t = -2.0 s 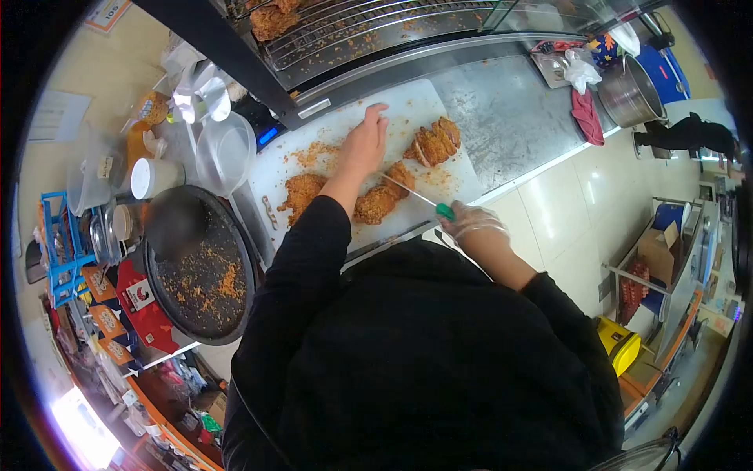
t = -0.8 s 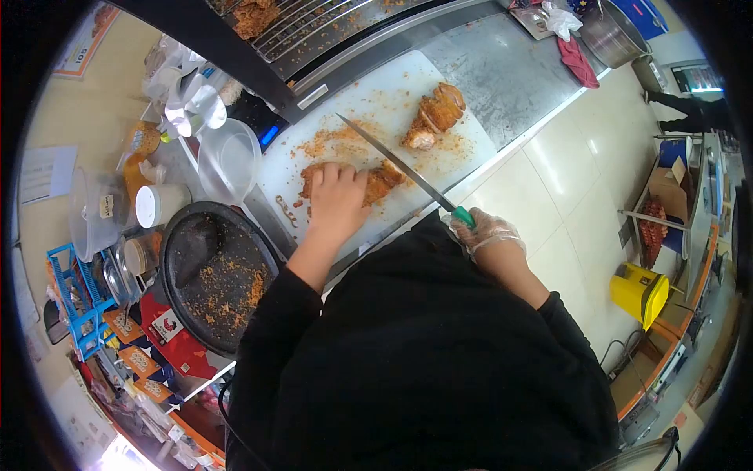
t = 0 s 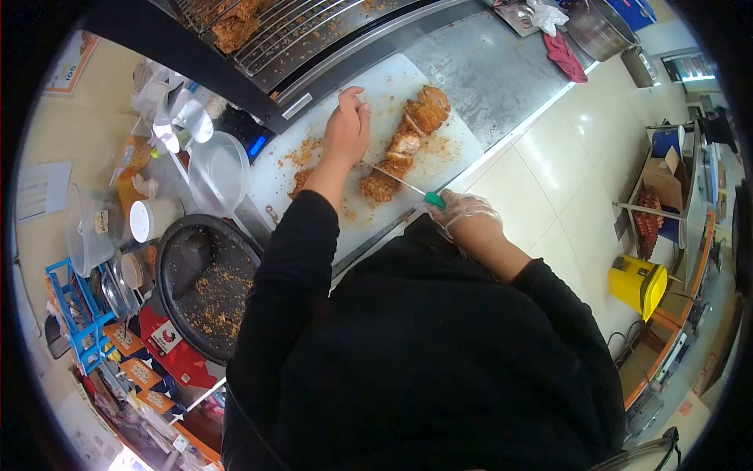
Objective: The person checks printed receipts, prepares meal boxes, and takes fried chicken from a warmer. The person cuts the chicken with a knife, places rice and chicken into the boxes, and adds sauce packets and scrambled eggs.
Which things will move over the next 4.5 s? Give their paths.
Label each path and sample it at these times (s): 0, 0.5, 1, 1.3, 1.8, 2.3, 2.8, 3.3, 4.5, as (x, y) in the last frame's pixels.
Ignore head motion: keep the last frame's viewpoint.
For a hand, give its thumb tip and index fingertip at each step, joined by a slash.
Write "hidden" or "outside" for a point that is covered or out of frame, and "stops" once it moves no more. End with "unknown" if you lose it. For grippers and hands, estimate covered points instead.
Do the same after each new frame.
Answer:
green-handled knife: (409, 186) (404, 203) (402, 232) (406, 230) (371, 223) (368, 226) (358, 238) (355, 247) (331, 132)
fried chicken cutlet: (301, 181) (301, 181) (301, 181) (306, 206) (322, 220) (322, 220) (322, 220) (322, 220) (324, 229)
left hand: (365, 105)/(357, 90) (355, 108)/(353, 92) (283, 156)/(284, 143) (299, 191)/(295, 177) (297, 140)/(296, 124) (288, 139)/(273, 117) (281, 166)/(275, 149) (289, 185)/(285, 167) (317, 364)/(303, 364)
right hand: (431, 209)/(445, 205) (426, 230)/(444, 223) (434, 267)/(453, 265) (440, 271)/(461, 271) (395, 248)/(418, 243) (390, 250)/(415, 244) (383, 258)/(405, 249) (377, 269)/(402, 258) (320, 258)/(308, 242)

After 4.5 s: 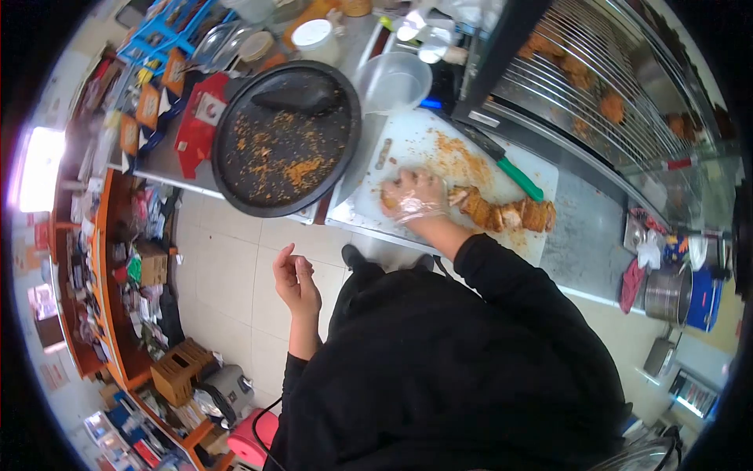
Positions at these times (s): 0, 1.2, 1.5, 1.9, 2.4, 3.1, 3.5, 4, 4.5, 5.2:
fried chicken cutlet: (406, 197) hidden hidden hidden hidden hidden hidden hidden hidden (161, 108)
fried chicken cutlet: (482, 210) hidden hidden hidden (478, 211) (464, 192) (477, 198) (336, 68) (107, 127) (134, 139)
left hand: (301, 258)/(292, 246) (246, 305)/(246, 308) (248, 314)/(245, 315) (235, 282)/(236, 281) (274, 269)/(274, 262) (271, 279)/(270, 272) (270, 281)/(270, 275) (256, 285)/(257, 282) (221, 310)/(225, 314) (217, 285)/(215, 287)
right hand: (389, 206)/(393, 189) (141, 88)/(152, 84) (149, 104)/(160, 89) (209, 28)/outside (478, 204)/(530, 205) (439, 195)/(449, 172) (457, 194)/(467, 183) (342, 26)/(322, 33) (102, 112)/(106, 120) (109, 125)/(104, 115)

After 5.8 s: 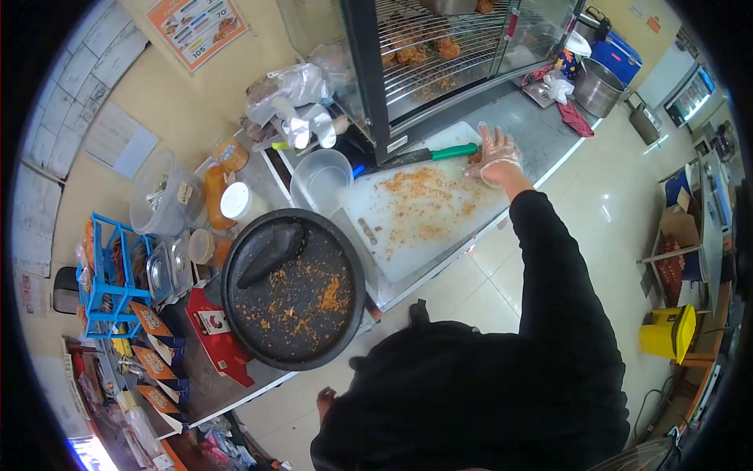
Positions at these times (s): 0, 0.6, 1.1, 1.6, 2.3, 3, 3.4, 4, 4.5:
sliced fried chicken cutlet: (485, 155) (483, 166) (202, 298) (182, 377) (177, 418) stops
sliding glass warmer door: hidden hidden hidden hidden hidden (540, 34) (540, 34) (546, 11) (505, 7)
left hand: (338, 393)/(333, 389) (346, 398)/(346, 400) (333, 438)/(335, 440) (366, 466)/(368, 468) (241, 434)/(209, 446) (378, 266)/(341, 237) (465, 113)/(458, 103) (514, 39)/(511, 34) (461, 51)/(451, 46)
right hand: (471, 172)/(484, 125) (468, 162)/(479, 159) (157, 339)/(161, 333) (151, 437)/(156, 427) (202, 441)/(191, 415) (512, 327)/(501, 316) (559, 201)/(549, 193) (575, 72)/(565, 68) outside

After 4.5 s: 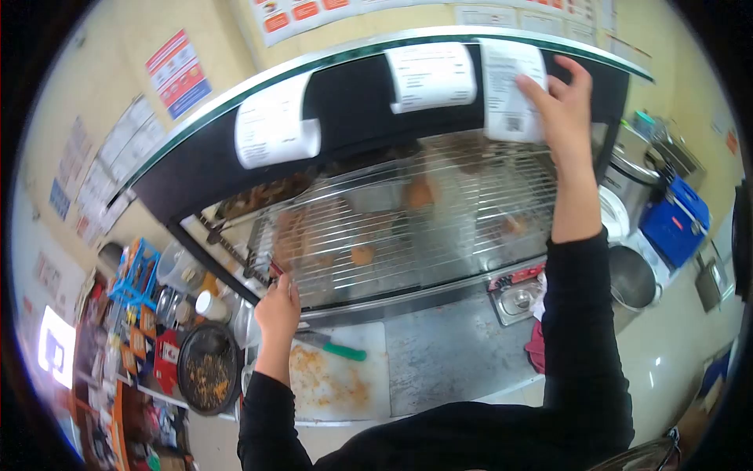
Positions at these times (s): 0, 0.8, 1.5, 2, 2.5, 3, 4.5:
sliding glass warmer door: (359, 230) (207, 305) hidden hidden hidden hidden hidden
long printed receipt: (275, 122) (195, 206) (128, 464) (104, 435) (89, 403) (93, 364) (107, 343)
printed receipt with QR code: (514, 91) (257, 296) (154, 453) (108, 420) (98, 398) (105, 367) (119, 352)
left hand: (294, 287)/(288, 280) (200, 335)/(210, 334) (120, 460)/(123, 454) (104, 433)/(106, 428) (95, 405)/(94, 398) (98, 369)/(99, 363) (111, 349)/(114, 346)
right hand: (523, 81)/(554, 65) (202, 249)/(216, 262) (130, 441)/(129, 436) (103, 421)/(94, 406) (94, 400)/(88, 384) (97, 339)/(96, 333) (116, 349)/(119, 345)

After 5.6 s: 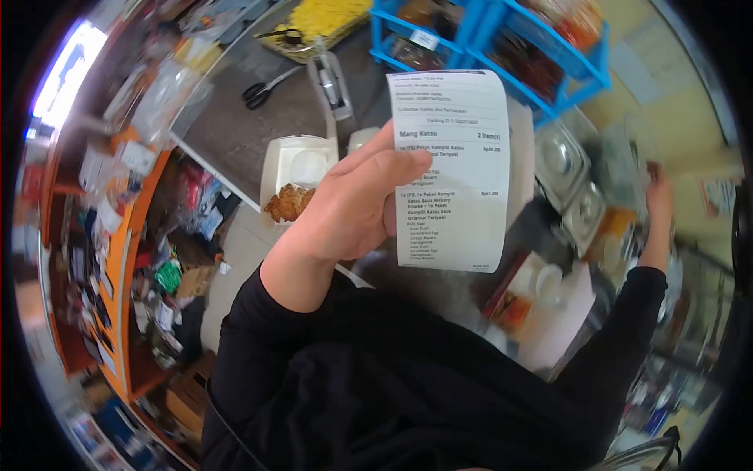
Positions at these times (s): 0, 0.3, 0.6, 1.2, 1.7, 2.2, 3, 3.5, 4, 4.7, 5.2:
long printed receipt: (451, 171) (388, 96) (382, 96) (336, 106) (302, 140) (235, 190) (165, 218) (169, 215) (155, 205) (195, 206) (227, 168)
clear packet of crispy spinach: hidden hidden hidden hidden hidden (579, 126) (427, 136) (273, 160) hidden hidden (249, 182)
clear packet of crispy spinach: hidden hidden hidden hidden hidden (579, 116) (448, 102) (379, 202) stops
clear packet of crispy spinach: hidden hidden hidden hidden hidden (578, 126) (426, 142) hidden hidden (468, 178) (471, 184)
clear packet of crispy spinach: hidden hidden hidden hidden hidden (579, 122) (437, 140) hidden hidden hidden (616, 208)
left hand: (420, 154)/(449, 115) (352, 88)/(373, 56) (343, 88)/(367, 58) (287, 95)/(318, 57) (242, 135)/(280, 75) (174, 206)/(203, 139) (128, 234)/(142, 185) (131, 224)/(146, 183) (127, 219)/(139, 193) (179, 206)/(158, 182) (247, 188)/(240, 187)
right hand: (654, 171)/(649, 162) (637, 166)/(632, 167) (639, 170)/(633, 171) (636, 161)/(630, 163) (660, 165)/(663, 170) (596, 98)/(594, 82) (440, 107)/(421, 97) (395, 87)/(389, 74) (448, 166)/(446, 153) (488, 158)/(490, 151) (623, 197)/(632, 186)

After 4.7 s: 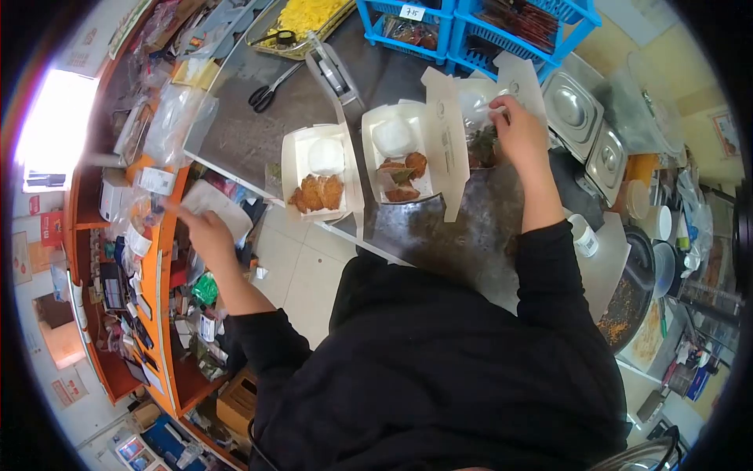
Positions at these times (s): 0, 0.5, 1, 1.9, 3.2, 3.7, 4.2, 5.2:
long printed receipt: (218, 210) (245, 172) (246, 159) (147, 204) (160, 245) (188, 260) (195, 245) (187, 253)
clear packet of crispy spinach: hidden (269, 180) (293, 160) hidden hidden (322, 182) stops
clear packet of crispy spinach: hidden (633, 142) (698, 106) hidden hidden hidden hidden hidden
brown sauce packet: hidden hidden hidden hidden (511, 95) outside hidden hidden
left hand: (201, 212)/(178, 193) (267, 187)/(261, 187) (269, 173)/(263, 167) (156, 264)/(113, 165) (143, 301)/(123, 180) (146, 325)/(142, 226) (162, 285)/(158, 233) (154, 293)/(158, 242)
right hand: (497, 114)/(498, 107) (638, 130)/(645, 117) (694, 99)/(701, 92) outside (521, 88)/(522, 83) outside outside (314, 26)/(301, 13)

